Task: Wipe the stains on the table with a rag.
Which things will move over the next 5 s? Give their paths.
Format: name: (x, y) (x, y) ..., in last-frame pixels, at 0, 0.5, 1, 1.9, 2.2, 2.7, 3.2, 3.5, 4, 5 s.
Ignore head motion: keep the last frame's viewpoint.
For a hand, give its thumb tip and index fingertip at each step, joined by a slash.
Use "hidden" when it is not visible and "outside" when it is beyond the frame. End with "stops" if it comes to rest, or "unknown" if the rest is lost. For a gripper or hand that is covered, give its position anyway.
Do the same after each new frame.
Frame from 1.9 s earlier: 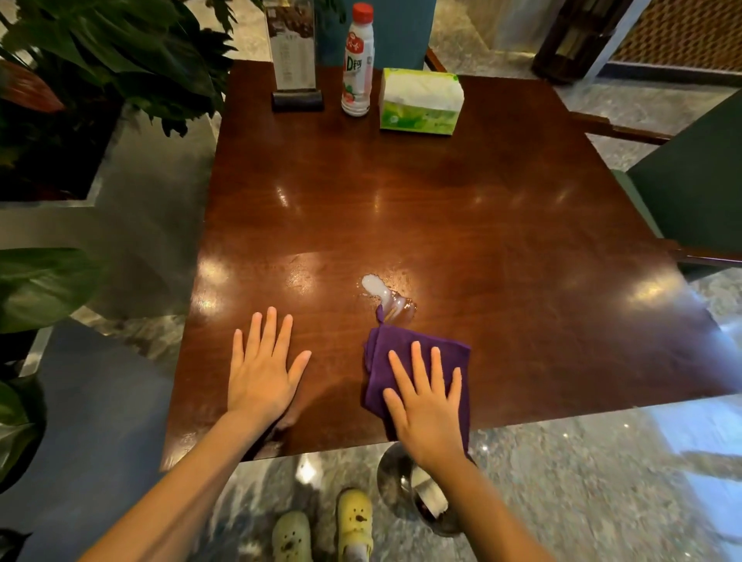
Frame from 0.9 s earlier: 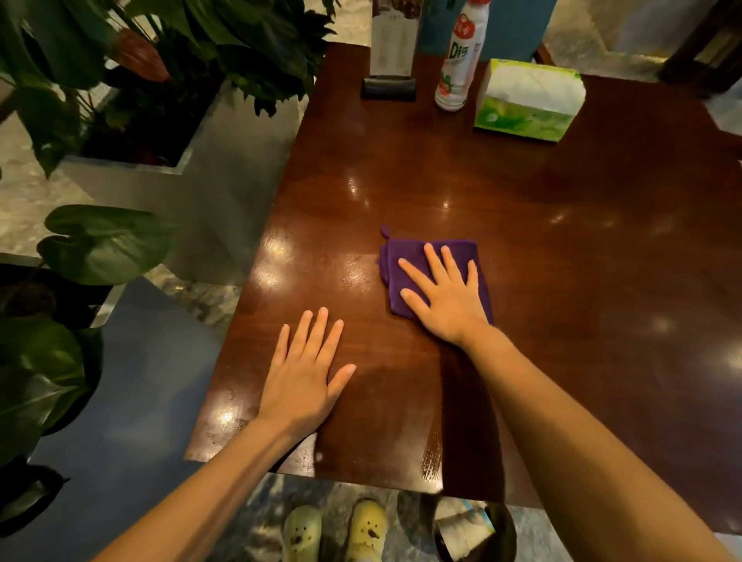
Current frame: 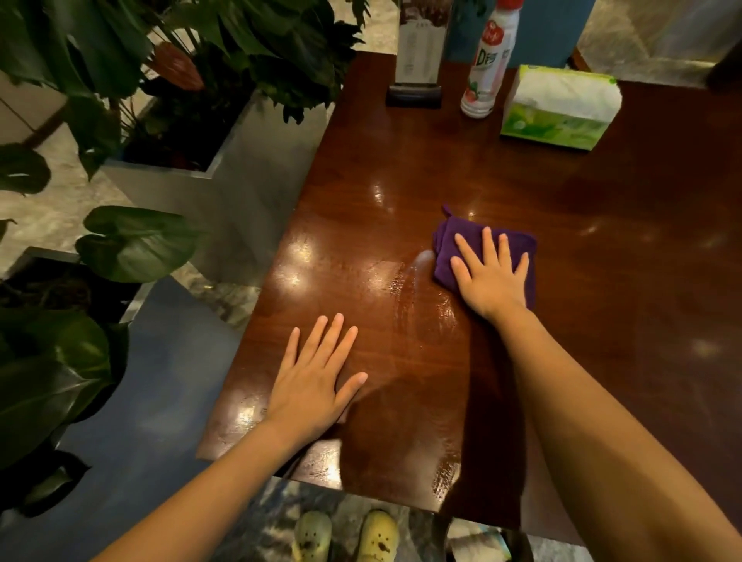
purple rag: (486, 262) (384, 349) (380, 405) (465, 277) (450, 397) (447, 393) (482, 286) (471, 233) (453, 463) (415, 433)
left hand: (363, 368)/(349, 328) (332, 353)/(316, 309) (358, 368)/(357, 330) (422, 288)/(429, 276) (411, 417)/(421, 411) (356, 326)/(346, 284) (351, 326)/(339, 294) (348, 328)/(336, 293) (352, 327)/(337, 294) (346, 324)/(339, 286)
right hand: (454, 259)/(459, 236) (360, 373)/(361, 339) (405, 391)/(401, 357) (513, 297)/(505, 274) (483, 454)/(473, 434) (426, 417)/(415, 375) (471, 307)/(459, 282) (451, 233)/(450, 213) (462, 500)/(421, 477) (377, 442)/(390, 400)

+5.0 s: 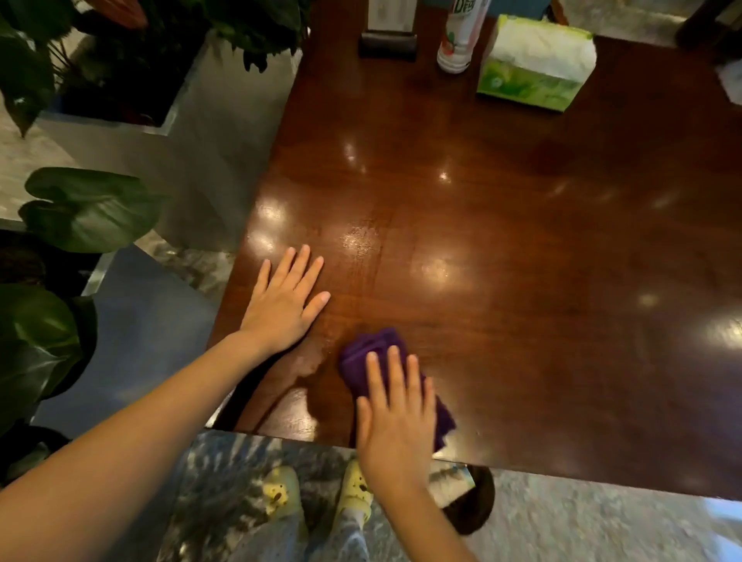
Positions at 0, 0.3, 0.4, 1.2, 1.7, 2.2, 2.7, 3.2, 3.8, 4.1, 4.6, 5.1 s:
purple rag: (394, 388) (349, 316) (365, 274) (334, 200) (287, 302) (351, 381) (415, 359) (273, 370) (291, 368) (363, 367) (588, 399) (718, 427)
left hand: (325, 290)/(317, 252) (284, 296)/(267, 258) (286, 308)/(263, 274) (285, 311)/(260, 277) (250, 429)/(228, 389) (239, 450)/(213, 400) (241, 452)/(218, 397) (222, 402)/(200, 368) (236, 412)/(224, 406) (317, 418)/(322, 391) (637, 439)/(631, 424) outside
right hand: (360, 398)/(371, 360) (327, 336)/(318, 304) (346, 290)/(340, 265) (308, 210)/(302, 182) (253, 342)/(242, 314) (315, 443)/(294, 405) (369, 390)/(386, 357) (276, 427)/(269, 372) (307, 420)/(326, 399) (399, 431)/(403, 407) (737, 476)/(740, 456) outside

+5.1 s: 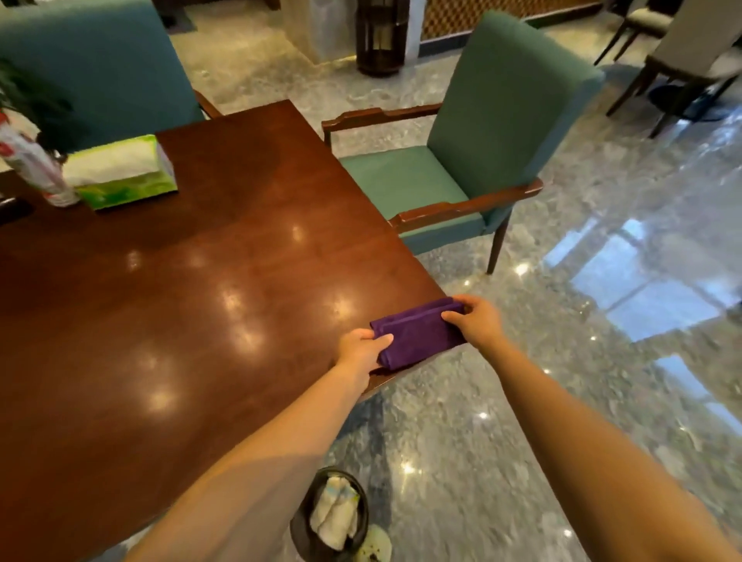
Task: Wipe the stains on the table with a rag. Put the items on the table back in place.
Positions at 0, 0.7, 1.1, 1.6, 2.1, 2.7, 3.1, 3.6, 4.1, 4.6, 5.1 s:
acrylic menu stand with black base: (7, 203) (7, 203) (7, 203) (7, 203) (7, 203) outside outside outside outside outside outside
white drink bottle with red cap: (32, 162) (32, 162) (32, 162) (32, 162) (32, 162) (34, 162) (34, 163) outside outside outside outside
left hand: (392, 341)/(385, 337) (356, 307)/(343, 293) (163, 274)/(153, 260) outside outside outside outside outside outside outside outside
right hand: (440, 315)/(445, 304) (412, 294)/(423, 267) (245, 249)/(261, 210) outside/(20, 184) outside/(5, 155) (10, 167)/(20, 143) (5, 163)/(12, 139) outside outside outside outside

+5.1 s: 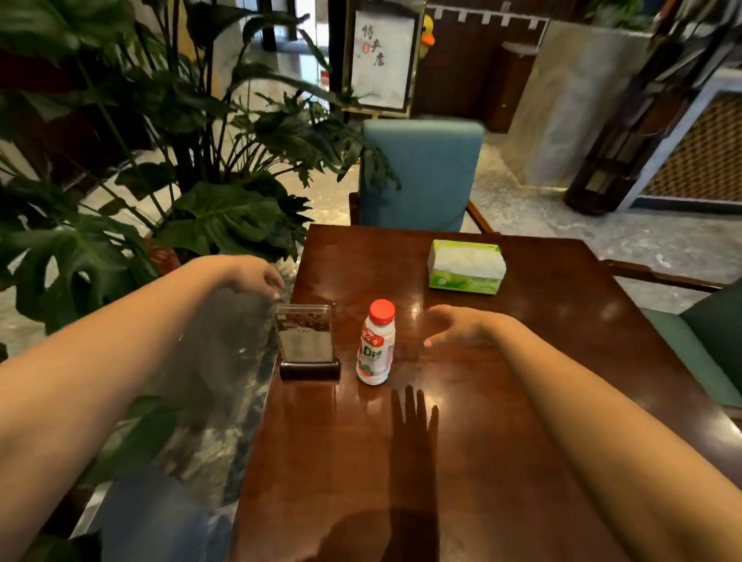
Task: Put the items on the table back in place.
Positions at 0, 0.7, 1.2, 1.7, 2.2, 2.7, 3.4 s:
green and white tissue pack: (466, 267) (466, 267) (466, 267) (465, 266) (477, 251) (481, 296) (474, 364)
left hand: (278, 298)/(285, 289) (453, 257)/(444, 230) (463, 272)/(455, 238) (458, 276)/(451, 239) (468, 261)/(463, 224) (470, 311)/(463, 263) (466, 384)/(457, 326)
right hand: (421, 345)/(427, 306) (493, 282)/(496, 249) (478, 272)/(477, 235) (478, 277)/(471, 242) (491, 263)/(486, 224) (498, 313)/(492, 261) (495, 387)/(486, 328)

